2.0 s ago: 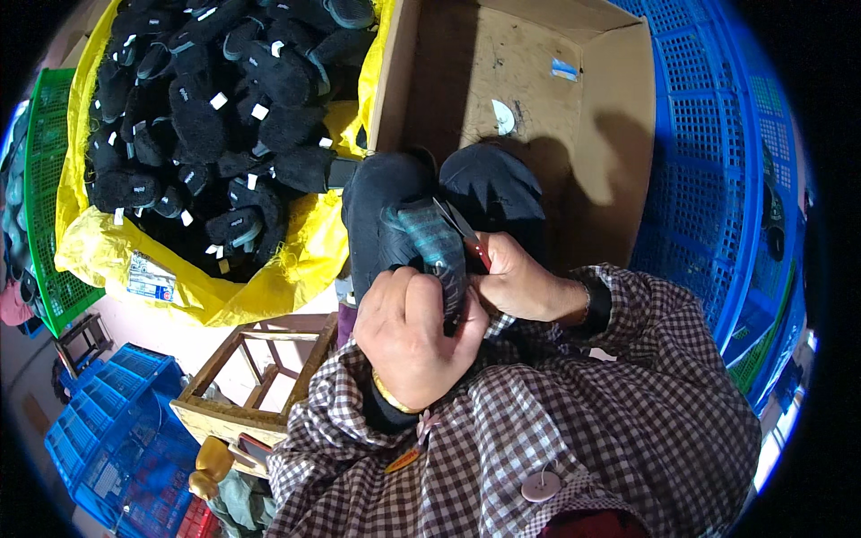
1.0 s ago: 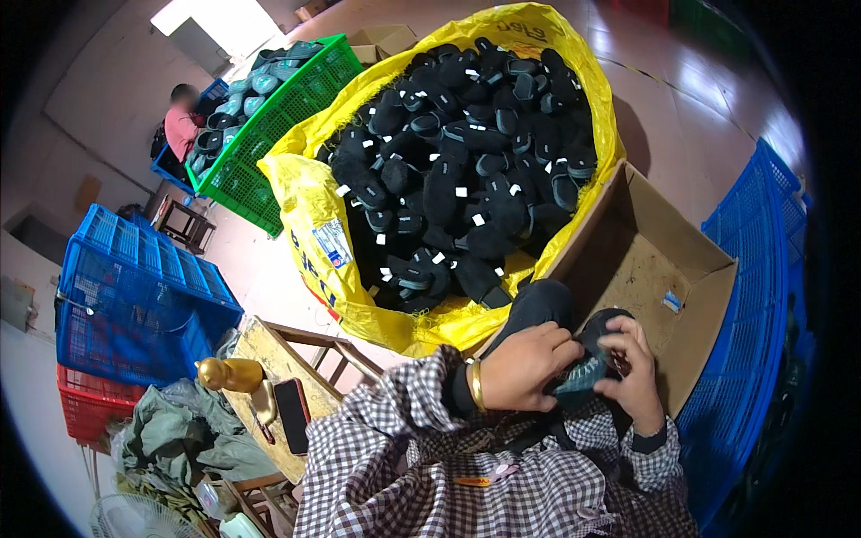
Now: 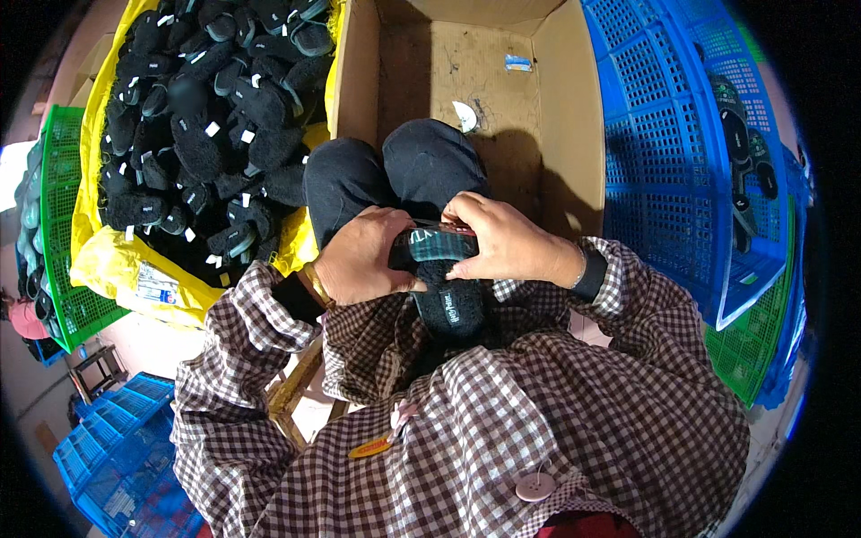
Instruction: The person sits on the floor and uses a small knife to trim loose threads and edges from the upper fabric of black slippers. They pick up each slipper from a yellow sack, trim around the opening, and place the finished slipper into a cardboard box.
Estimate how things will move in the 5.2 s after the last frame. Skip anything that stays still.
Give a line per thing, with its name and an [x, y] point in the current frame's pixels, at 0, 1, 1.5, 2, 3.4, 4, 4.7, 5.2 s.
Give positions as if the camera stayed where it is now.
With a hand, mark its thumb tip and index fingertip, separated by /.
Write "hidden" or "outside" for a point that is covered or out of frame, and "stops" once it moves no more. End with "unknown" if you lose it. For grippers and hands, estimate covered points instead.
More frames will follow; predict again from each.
red-handled thread snips: [444, 226] [458, 233] [487, 199] [493, 175] [475, 204] [491, 187] [553, 159] [555, 166]
black and green plaid slipper: [445, 280] [438, 244] [451, 249] [451, 251] [447, 273] [449, 269] [447, 239] [742, 117]
left hand: [417, 290]/[413, 234] [418, 228]/[393, 185] [424, 241]/[418, 208] [418, 307]/[424, 296] [466, 279]/[476, 247] [434, 342]/[452, 329] [363, 256]/[363, 229] [285, 245]/[292, 234]
right hand: [452, 274]/[451, 222] [449, 253]/[462, 224] [468, 206]/[482, 178] [475, 187]/[480, 200] [478, 202]/[466, 210] [474, 196]/[478, 213] [542, 181]/[525, 186] [741, 168]/[727, 149]

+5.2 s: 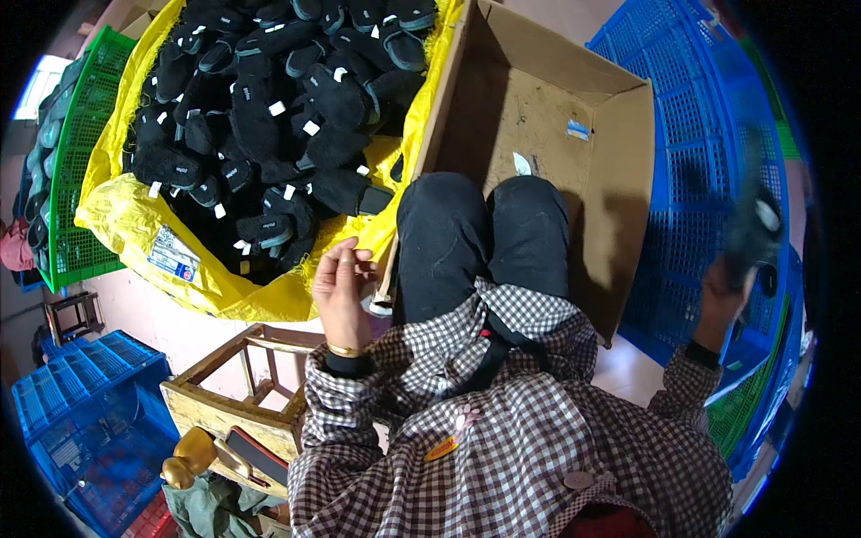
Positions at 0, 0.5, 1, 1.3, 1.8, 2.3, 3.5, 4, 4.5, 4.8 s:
red-handled thread snips: [607, 240] [610, 248] [583, 280] [593, 248] [553, 294] [540, 310] [542, 288] [532, 288] [551, 284] [553, 207]
black and green plaid slipper: [347, 192] [347, 192] [337, 186] [281, 168] [548, 319] [569, 322] [596, 305] [603, 304] [570, 305] [605, 299]
left hand: [349, 250]/[357, 241] [360, 221]/[354, 221] [363, 206]/[348, 208] [346, 242]/[319, 220] [473, 363]/[472, 315] [487, 284]/[477, 287] [518, 283]/[504, 277] [517, 274]/[502, 272] [501, 285]/[493, 234] [465, 257]/[473, 248]
right hand: [743, 264]/[735, 246] [593, 242]/[574, 253] [569, 263]/[563, 265] [571, 239]/[563, 237] [531, 325]/[527, 283] [519, 331]/[524, 292] [544, 302]/[564, 295] [536, 295]/[559, 294] [531, 298]/[530, 285] [557, 227]/[540, 237]

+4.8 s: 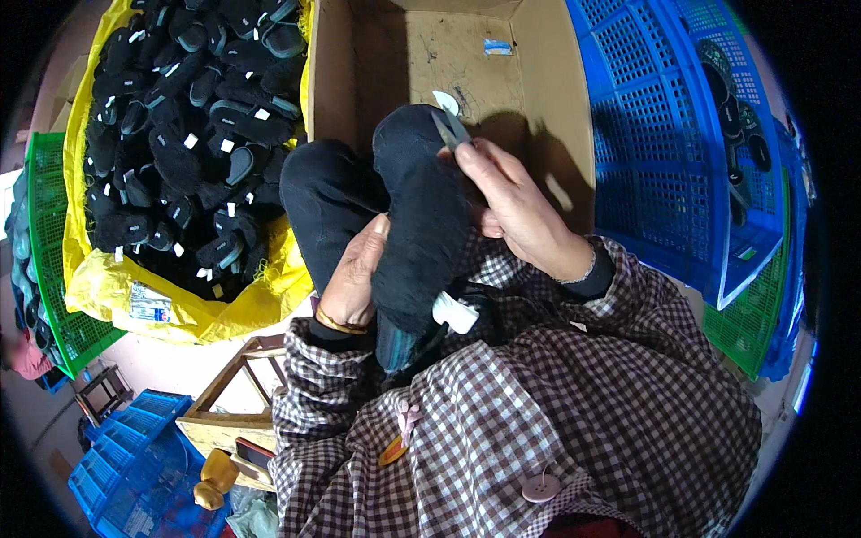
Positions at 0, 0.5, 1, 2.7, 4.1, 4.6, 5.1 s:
red-handled thread snips: [453, 134] [459, 179] [589, 102] [474, 253] [426, 176] [465, 115] [426, 179]
black and green plaid slipper: [420, 258] [400, 251] [493, 177] [431, 229] [402, 233] [424, 193] [424, 225]
left hand: [378, 224]/[396, 209] [392, 229]/[417, 209] [436, 122]/[439, 103] [412, 195]/[408, 203] [402, 293]/[365, 241] [446, 251]/[411, 202] [435, 271]/[397, 251]
right hand: [462, 156]/[453, 173] [435, 183]/[450, 157] [552, 143]/[549, 123] [455, 272]/[458, 211] [397, 225]/[398, 199] [433, 159]/[433, 145] [454, 254]/[429, 223]

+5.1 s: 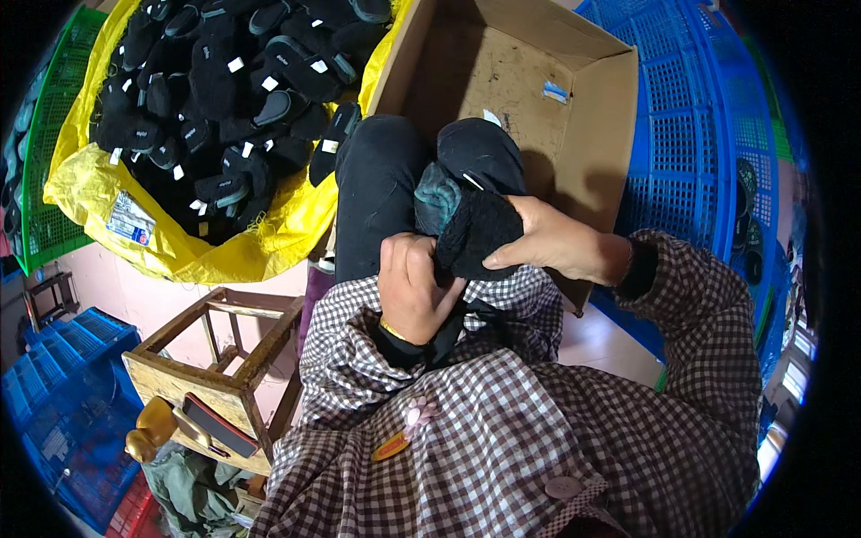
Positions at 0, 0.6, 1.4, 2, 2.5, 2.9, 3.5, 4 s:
red-handled thread snips: [482, 187] [448, 179] [416, 190] [456, 234] [406, 224] [416, 207] [413, 237] [431, 231]
black and green plaid slipper: [464, 229] [426, 224] [391, 225] [412, 235] [386, 230] [389, 230] [380, 244] [393, 222]
left hand: [454, 275]/[433, 245] [423, 278]/[396, 255] [453, 297]/[430, 310] [404, 279]/[370, 253] [401, 279]/[374, 266] [426, 287]/[387, 259] [407, 288]/[366, 254] [420, 282]/[370, 245]
right hand: [487, 264]/[467, 228] [434, 251]/[432, 212] [390, 245]/[396, 203] [436, 263]/[458, 230] [397, 254]/[403, 219] [400, 231]/[400, 207] [400, 267]/[405, 259] [414, 246]/[421, 239]

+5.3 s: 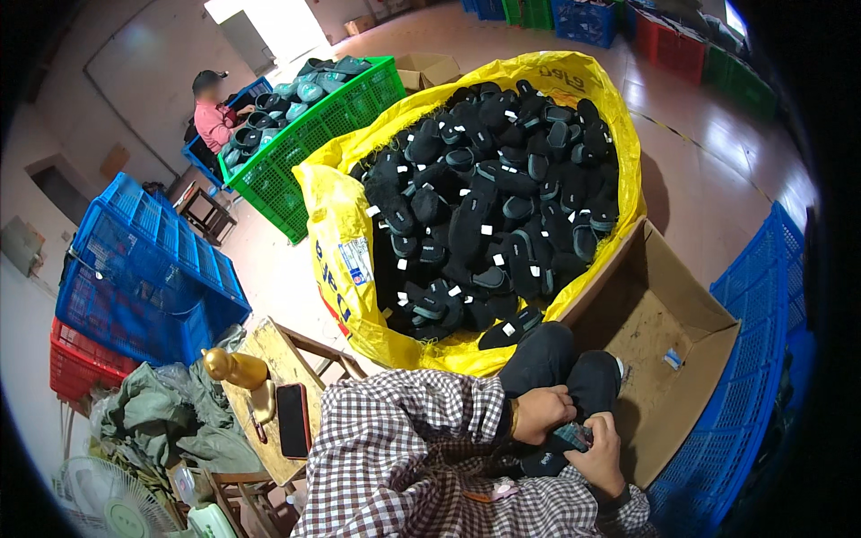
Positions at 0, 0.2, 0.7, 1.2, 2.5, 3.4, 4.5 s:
red-handled thread snips: [587, 433] [587, 431] [613, 394] [572, 434] [621, 398] [619, 404] [655, 417]
black and green plaid slipper: [561, 445] [565, 439] [582, 407] [566, 404] [572, 419] [564, 433] [576, 429]
left hand: [542, 437]/[562, 421] [550, 427]/[565, 415] [589, 378]/[586, 368] [559, 393]/[573, 374] [577, 438]/[600, 422] [567, 448]/[592, 433] [517, 386]/[532, 376]
right hand: [566, 452]/[588, 427] [575, 437]/[595, 424] [597, 394]/[609, 390] [565, 431]/[583, 425] [614, 405]/[602, 410] [604, 408]/[598, 413] [643, 423]/[632, 420]

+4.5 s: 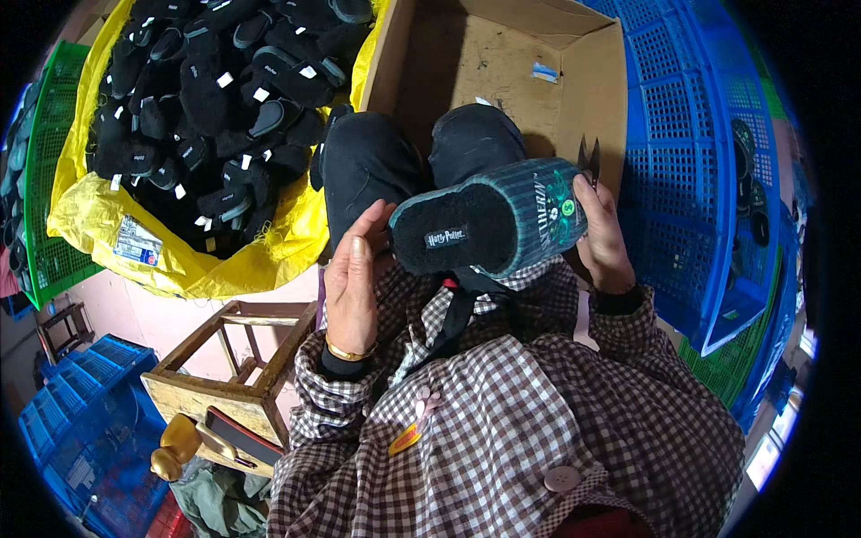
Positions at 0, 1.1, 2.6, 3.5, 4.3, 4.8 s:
red-handled thread snips: [588, 163] [622, 179] [553, 177] [532, 248] [519, 231] [500, 229]
black and green plaid slipper: [321, 151] [333, 141] [268, 174] [491, 271] stops
left hand: [367, 237]/[378, 203] [333, 176]/[336, 176] [296, 275]/[290, 220] [489, 269]/[484, 239] [480, 215]/[462, 217] [477, 213]/[461, 214]
right hand: [575, 176]/[556, 177] [590, 177]/[580, 185] [523, 167]/[511, 159] [512, 277]/[504, 230] [520, 248]/[546, 238] [502, 244]/[538, 240]

